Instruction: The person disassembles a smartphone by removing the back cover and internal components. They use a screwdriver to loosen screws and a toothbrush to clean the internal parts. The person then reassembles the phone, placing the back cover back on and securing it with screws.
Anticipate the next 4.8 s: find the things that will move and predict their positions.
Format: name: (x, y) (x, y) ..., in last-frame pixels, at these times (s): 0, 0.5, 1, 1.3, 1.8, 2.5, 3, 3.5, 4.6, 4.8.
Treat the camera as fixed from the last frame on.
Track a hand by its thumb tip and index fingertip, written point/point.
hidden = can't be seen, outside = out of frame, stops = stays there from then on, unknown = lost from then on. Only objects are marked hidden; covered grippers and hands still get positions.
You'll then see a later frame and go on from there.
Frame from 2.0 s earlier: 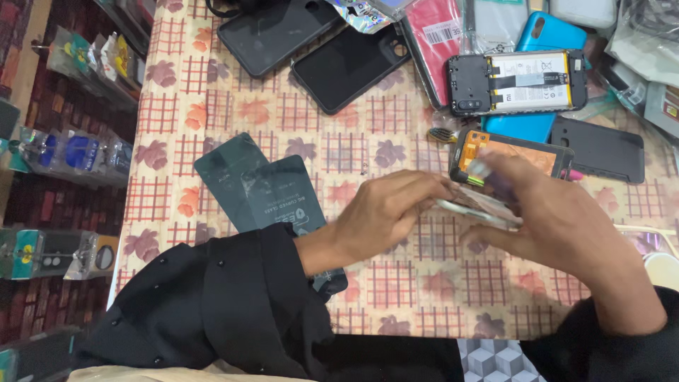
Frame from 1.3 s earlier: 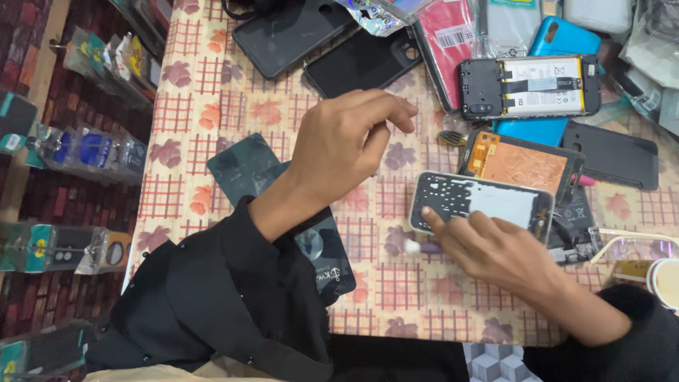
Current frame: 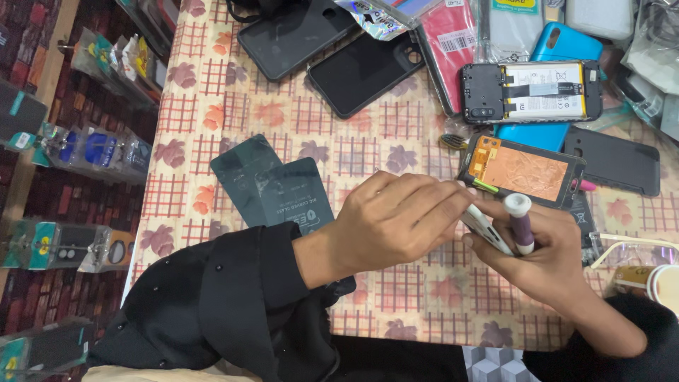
smartphone body (black chassis with white label): (487, 228) (482, 216) (484, 218) (487, 204) (488, 214) (488, 228) (486, 230) (492, 216) (497, 195) (498, 193)
white phone housing frame: (487, 230) (482, 216) (484, 218) (485, 204) (484, 216) (488, 230) (486, 231) (492, 216) (492, 195) (493, 193)
purple screwdriver with white cap: (520, 221) (447, 263) (423, 263) (466, 255) (519, 237) (524, 241) (520, 240) (520, 255) (483, 271) (479, 268)
left hand: (466, 227)/(464, 192) (430, 174)/(459, 155) (408, 153)/(441, 121) (446, 184)/(451, 161) (460, 208)/(473, 183) (465, 216)/(472, 195) (467, 211)/(464, 189) (474, 219)/(489, 195) (463, 223)/(477, 205) (459, 218)/(475, 202)
right hand: (474, 241)/(474, 196) (458, 264)/(446, 218) (446, 261)/(429, 217) (467, 248)/(465, 208) (478, 233)/(483, 196) (477, 241)/(480, 208) (474, 240)/(479, 206) (485, 223)/(499, 202) (492, 238)/(486, 210) (493, 251)/(486, 211)

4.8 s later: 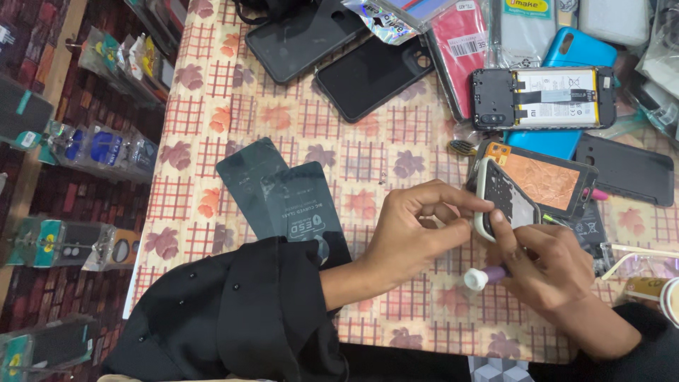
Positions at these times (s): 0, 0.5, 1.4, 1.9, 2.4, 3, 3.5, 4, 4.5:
smartphone body (black chassis with white label): (506, 202) (503, 202) (496, 202) (501, 202) (500, 204) (496, 209) (503, 205) (504, 205) (489, 206)
white phone housing frame: (501, 202) (498, 202) (493, 202) (496, 202) (495, 204) (492, 209) (498, 205) (499, 205) (486, 206)
purple screwdriver with white cap: (485, 276) (474, 269) (468, 266) (496, 274) (479, 272) (474, 280) (487, 276) (490, 280) (490, 281)
left hand: (465, 226)/(482, 211) (465, 224)/(474, 207) (457, 225)/(438, 177) (459, 224)/(449, 185) (457, 228)/(441, 185) (451, 221)/(438, 179) (458, 224)/(474, 180) (459, 229)/(488, 212) (465, 226)/(479, 209)
right hand: (500, 259)/(493, 219) (486, 233)/(483, 213) (485, 234)/(478, 211) (497, 245)/(498, 213) (488, 242)/(483, 215) (489, 240)/(477, 221) (495, 243)/(490, 218) (494, 247)/(493, 223) (493, 253)/(491, 223)

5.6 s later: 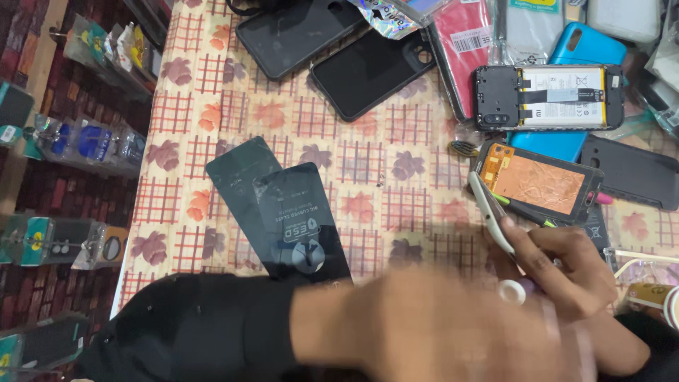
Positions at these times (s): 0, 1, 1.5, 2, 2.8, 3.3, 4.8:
smartphone body (black chassis with white label): (492, 212) (492, 211) (502, 213) (506, 208) (507, 207) (508, 210) (515, 240)
white phone housing frame: (490, 212) (490, 211) (498, 213) (503, 208) (503, 207) (505, 210) (515, 242)
purple screwdriver with white cap: (516, 291) (505, 292) (490, 297) (478, 281) (472, 278) (473, 281) (522, 305)
left hand: (501, 280)/(522, 267) (480, 252)/(487, 232) (471, 261)/(490, 231) (460, 235)/(482, 223) (456, 227)/(471, 214) (454, 233)/(449, 198) (475, 249)/(498, 223)
right hand: (502, 247)/(511, 224) (497, 264)/(505, 237) (496, 265)/(498, 239) (495, 247)/(487, 225) (491, 233)/(482, 222) (498, 234)/(485, 223) (518, 253)/(525, 225)

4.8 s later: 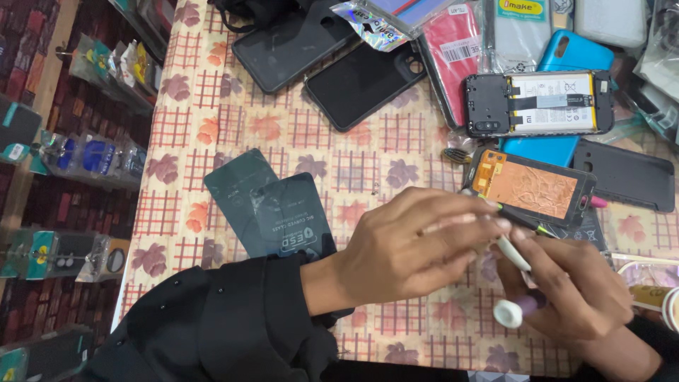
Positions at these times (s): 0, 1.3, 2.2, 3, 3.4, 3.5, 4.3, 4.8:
smartphone body (black chassis with white label): (507, 244) (521, 269) (443, 271) (449, 244) (446, 239) (448, 239) (459, 221) (486, 222)
white phone housing frame: (507, 246) (527, 266) (442, 265) (450, 237) (445, 234) (447, 235) (459, 214) (489, 215)
purple screwdriver with white cap: (518, 309) (601, 320) (501, 220) (493, 224) (491, 231) (492, 233) (525, 223) (537, 240)
left hand: (468, 254)/(488, 228) (368, 182)/(381, 173) (432, 262)/(427, 211) (441, 247)/(465, 186) (440, 241)/(438, 166) (439, 242)/(435, 169) (448, 227)/(430, 152) (451, 238)/(439, 216)
right hand: (512, 257)/(518, 229) (517, 280)/(526, 236) (486, 230)/(493, 205) (455, 277)/(470, 208) (449, 262)/(457, 239) (451, 263)/(451, 237) (470, 239)/(486, 227) (488, 243)/(500, 209)

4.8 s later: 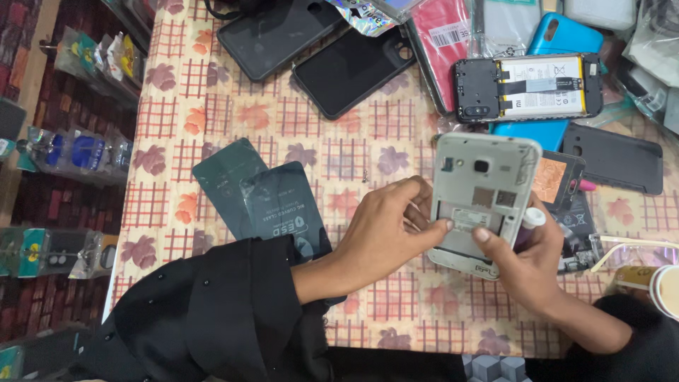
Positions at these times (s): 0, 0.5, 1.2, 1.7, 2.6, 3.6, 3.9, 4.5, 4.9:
smartphone body (black chassis with white label): (477, 210) (462, 212) (429, 195) (431, 202) (424, 227) (439, 222) (434, 215) (426, 226) (418, 228)
white phone housing frame: (481, 204) (462, 208) (451, 208) (578, 140) (563, 142) stops
teal circuit board: hidden hidden (407, 168) (434, 191) (439, 220) (457, 212) (448, 210) (436, 222) (428, 221)
purple screwdriver with white cap: (528, 227) (508, 228) (499, 212) (637, 153) (506, 213) (522, 192) (501, 200) (484, 218) (469, 220)
left hand: (443, 227)/(431, 206) (437, 229)/(414, 225) (445, 225)/(429, 219) (423, 196)/(401, 139) (412, 218)/(443, 174) (424, 230)/(405, 218) (431, 276)/(434, 266) (436, 291)/(433, 278) (429, 289)/(427, 278)
right hand: (480, 231)/(492, 197) (460, 227)/(481, 218) (460, 216)/(472, 200) (592, 152)/(602, 131) (484, 215)/(482, 184) (488, 207)/(490, 167) (471, 211)/(478, 176) (453, 223)/(461, 195) (446, 230)/(449, 199)

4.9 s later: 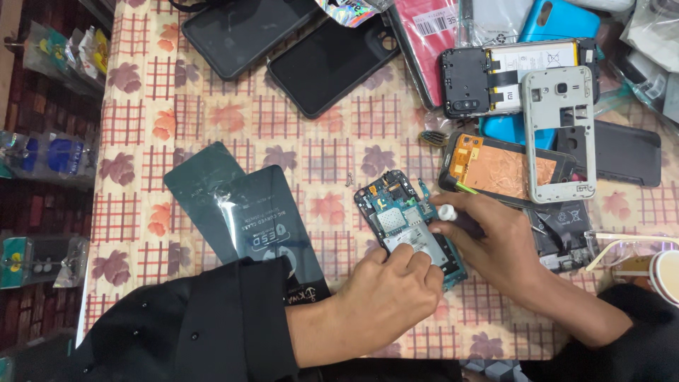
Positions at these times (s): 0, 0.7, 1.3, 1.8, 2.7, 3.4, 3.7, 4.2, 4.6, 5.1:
smartphone body (black chassis with white label): (405, 228) (407, 229) (406, 233) (408, 230) (406, 227) (411, 254) stops
teal circuit board: (416, 221) (411, 221) (414, 222) (558, 125) (552, 113) stops
purple screwdriver with white cap: (459, 220) (457, 225) (460, 229) (629, 122) (496, 217) (443, 230) (448, 220) (524, 204) (496, 215) (525, 217)
left hand: (417, 294)/(414, 283) (425, 307)/(415, 293) (435, 322)/(417, 309) outside/(459, 342) (443, 315)/(450, 271) (445, 332)/(440, 317) (437, 336)/(437, 323) (429, 337)/(433, 327) (420, 342)/(428, 331) (425, 334)/(427, 301)
right hand: (434, 230)/(438, 197) (432, 234)/(433, 205) (440, 236)/(438, 211) (589, 130)/(606, 103) (497, 206)/(480, 181) (454, 230)/(426, 197) (452, 229)/(442, 193) (502, 212)/(559, 197) (466, 232)/(500, 203) (479, 224)/(524, 203)

